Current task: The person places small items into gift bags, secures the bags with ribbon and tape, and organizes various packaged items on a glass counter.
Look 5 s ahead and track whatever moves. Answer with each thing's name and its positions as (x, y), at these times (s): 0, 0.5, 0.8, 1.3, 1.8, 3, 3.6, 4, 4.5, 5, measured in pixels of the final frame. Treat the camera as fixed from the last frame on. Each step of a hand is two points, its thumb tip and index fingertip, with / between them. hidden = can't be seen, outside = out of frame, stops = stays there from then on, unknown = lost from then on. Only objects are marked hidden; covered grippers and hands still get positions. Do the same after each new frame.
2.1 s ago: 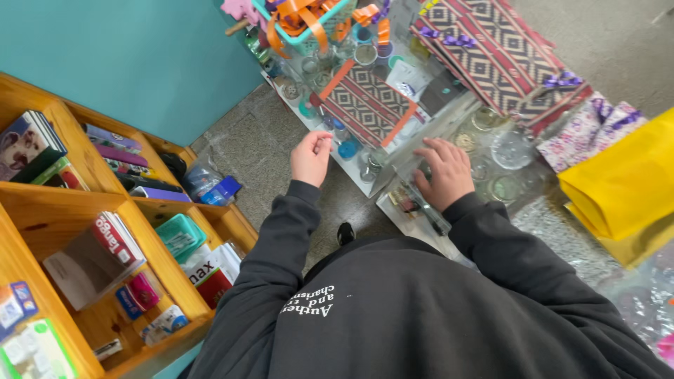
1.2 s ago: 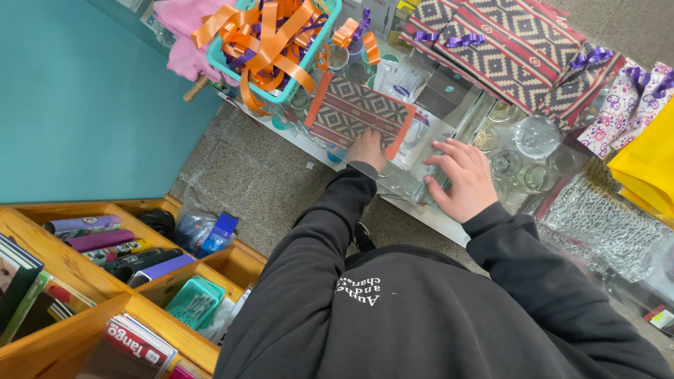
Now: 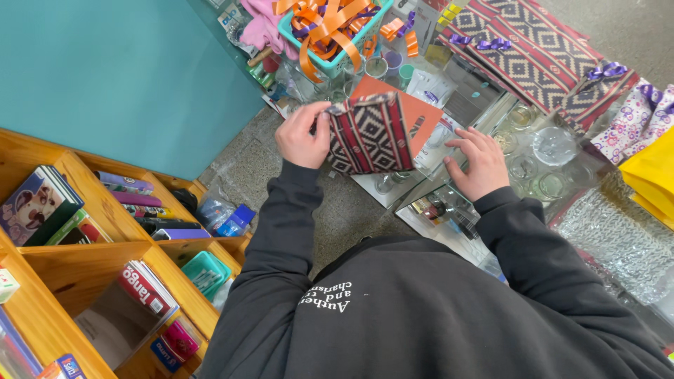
red and black patterned paper gift bag: (371, 134) (491, 102) (506, 132) (517, 138) (519, 141) (617, 219) (655, 240) (652, 240) (644, 238) (657, 245)
left hand: (325, 113)/(331, 106) (464, 144)/(469, 136) (491, 181)/(494, 176) (506, 181)/(505, 179) (527, 181)/(503, 175) (586, 230)/(614, 205) (604, 234)/(642, 216) (594, 236)/(633, 219) (593, 229)/(628, 214) (605, 229)/(637, 220)
right hand: (447, 159)/(448, 147) (487, 164)/(481, 152) (511, 177)/(512, 177) (523, 198)/(536, 177) (512, 191)/(507, 192) outside outside outside outside outside

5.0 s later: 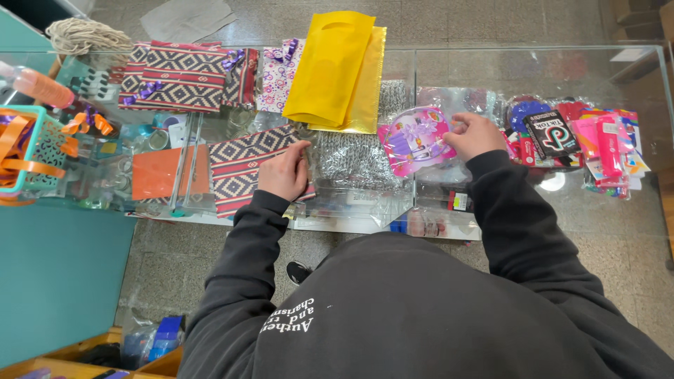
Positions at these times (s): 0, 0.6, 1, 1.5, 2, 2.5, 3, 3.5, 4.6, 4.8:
red and black patterned paper gift bag: (255, 168) (234, 165) (230, 167) (220, 165) (212, 176) (216, 155) (237, 152) (266, 154) (221, 156) (208, 159)
pink hair accessory pack: (417, 139) (411, 108) (330, 147) (324, 153) (298, 151) (269, 144) hidden hidden (234, 146) (224, 158)
small pink-framed picture toy: (512, 145) (512, 145) (512, 145) (512, 145) (512, 145) (512, 145) (512, 145) (512, 145) (350, 116) (263, 141)
left hand: (302, 163)/(308, 145) (273, 157)/(253, 126) (275, 161)/(254, 121) (263, 157)/(246, 126) (262, 168)/(255, 137) (248, 152)/(236, 121) (231, 140)/(210, 107) (302, 156)/(305, 133) (209, 133)/(192, 103) (191, 135)/(174, 104)
right hand: (441, 139)/(452, 121) (445, 98)/(447, 84) (352, 124)/(350, 119) (344, 132)/(341, 124) (315, 145)/(317, 136) (273, 150)/(288, 123) (261, 170)/(258, 154) (456, 156)/(464, 137) (348, 96)/(332, 98) (242, 119)/(231, 120)

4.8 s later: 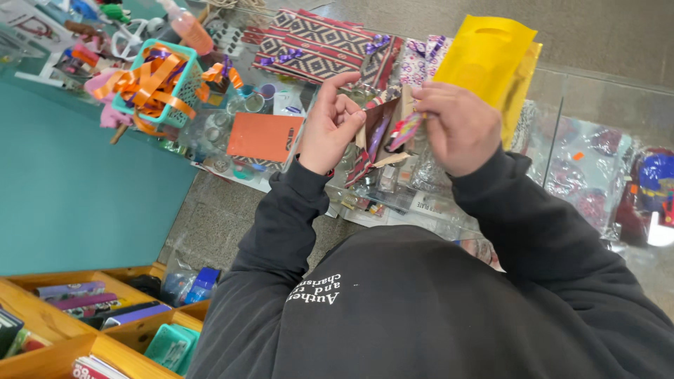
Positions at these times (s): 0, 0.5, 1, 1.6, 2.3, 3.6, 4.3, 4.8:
red and black patterned paper gift bag: (369, 137) (345, 135) (347, 139) (344, 124) (361, 130) (368, 149) (358, 152) (343, 141)
pink hair accessory pack: (376, 139) (363, 141) (352, 144) hidden hidden hidden hidden hidden
small pink-framed picture toy: (404, 131) (352, 135) hidden hidden hidden hidden hidden hidden
left hand: (364, 110)/(356, 76) (330, 111)/(326, 83) (334, 111)/(331, 78) (316, 104)/(302, 85) (333, 107)/(333, 116) (361, 129)/(353, 133) (334, 129)/(335, 128) (307, 110)/(308, 112)
right hand: (433, 106)/(420, 105) (359, 112)/(353, 109) (359, 109)/(349, 113) (363, 128)/(367, 121) (410, 109)/(415, 78) (381, 120)/(379, 117) (399, 122)/(398, 120) (393, 98)/(384, 81)

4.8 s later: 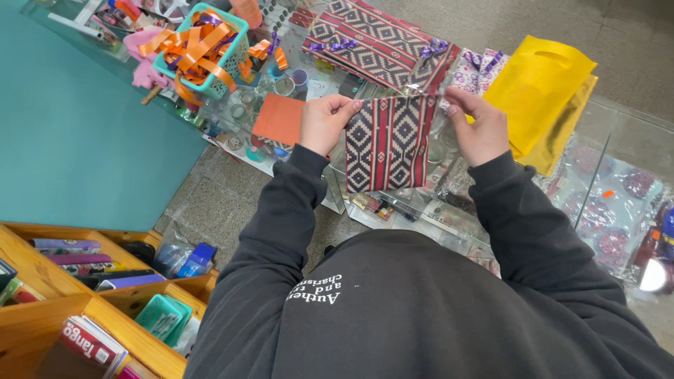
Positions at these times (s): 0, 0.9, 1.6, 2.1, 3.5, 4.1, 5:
red and black patterned paper gift bag: (390, 142) (355, 144) (360, 145) (363, 148) (360, 147) (359, 144) (361, 136)
curled orange ribbon piece: (280, 58) (280, 58) (339, 101) (358, 113) (378, 113) (379, 113) (383, 110)
left hand: (358, 104)/(359, 107) (289, 84)/(284, 80) (342, 114)/(341, 99) (352, 125)/(348, 121) (365, 114)/(378, 98) (355, 137)/(356, 125) (339, 132)/(315, 94)
right hand: (452, 107)/(447, 89) (354, 150)/(358, 115) (355, 152)/(360, 116) (356, 150)/(366, 111) (352, 139)/(378, 120) (360, 137)/(380, 121) (391, 144)/(402, 140)

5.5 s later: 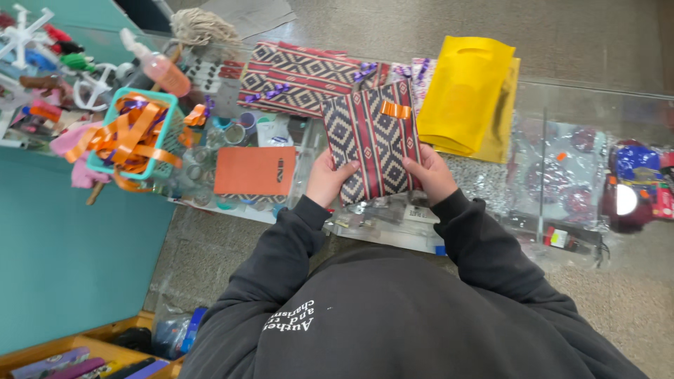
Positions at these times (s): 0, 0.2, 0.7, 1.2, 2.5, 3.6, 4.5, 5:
red and black patterned paper gift bag: (373, 142) (445, 120) (538, 110) (530, 101) hidden hidden (531, 102) (531, 102)
curled orange ribbon piece: (396, 109) (481, 90) (576, 85) (567, 84) hidden hidden (563, 82) (563, 82)
orange gift bag: (255, 171) (255, 171) (255, 171) (255, 171) (255, 171) (236, 178) (336, 177) (424, 171)
left hand: (359, 162)/(352, 147) (387, 136)/(393, 132) (415, 139)/(410, 120) (416, 143)/(410, 123) (251, 204)/(239, 191) (236, 196)/(231, 201) (300, 162)/(287, 172) (475, 209)/(445, 203)
right hand: (400, 159)/(402, 146) (464, 143)/(472, 135) (558, 129)/(565, 126) (546, 120)/(562, 102) (258, 181)/(253, 170) (263, 183)/(259, 171) (385, 178)/(379, 156) (476, 169)/(475, 164)

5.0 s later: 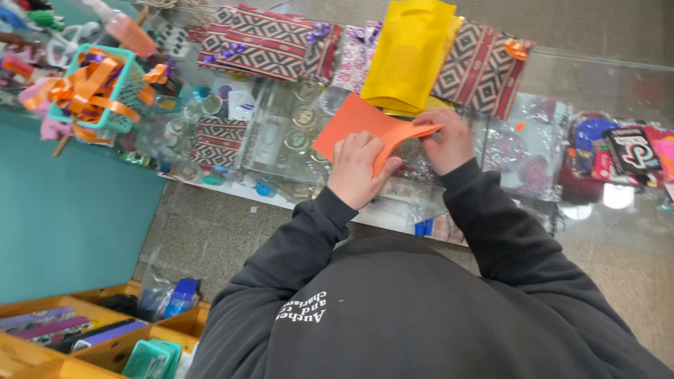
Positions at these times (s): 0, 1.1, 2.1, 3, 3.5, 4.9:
orange gift bag: (369, 132) (381, 141) (364, 141) (376, 141) stops
black TikTok packet: (632, 151) (632, 151) (573, 149) (528, 149) stops
bright pink packet: (666, 156) (666, 156) (632, 149) (611, 152) (611, 152) (603, 134)
multicolored pack with blue header: hidden hidden outside outside (667, 158) (667, 173)
left hand: (400, 161)/(378, 158) (401, 144)/(393, 151) (393, 138)/(386, 147) (408, 140)/(396, 152) (407, 140)/(397, 153) (401, 143)/(396, 151)
right hand: (419, 131)/(415, 124) (449, 163)/(449, 169) (607, 159)/(645, 142) outside (645, 179)/outside (583, 149)/(608, 131)

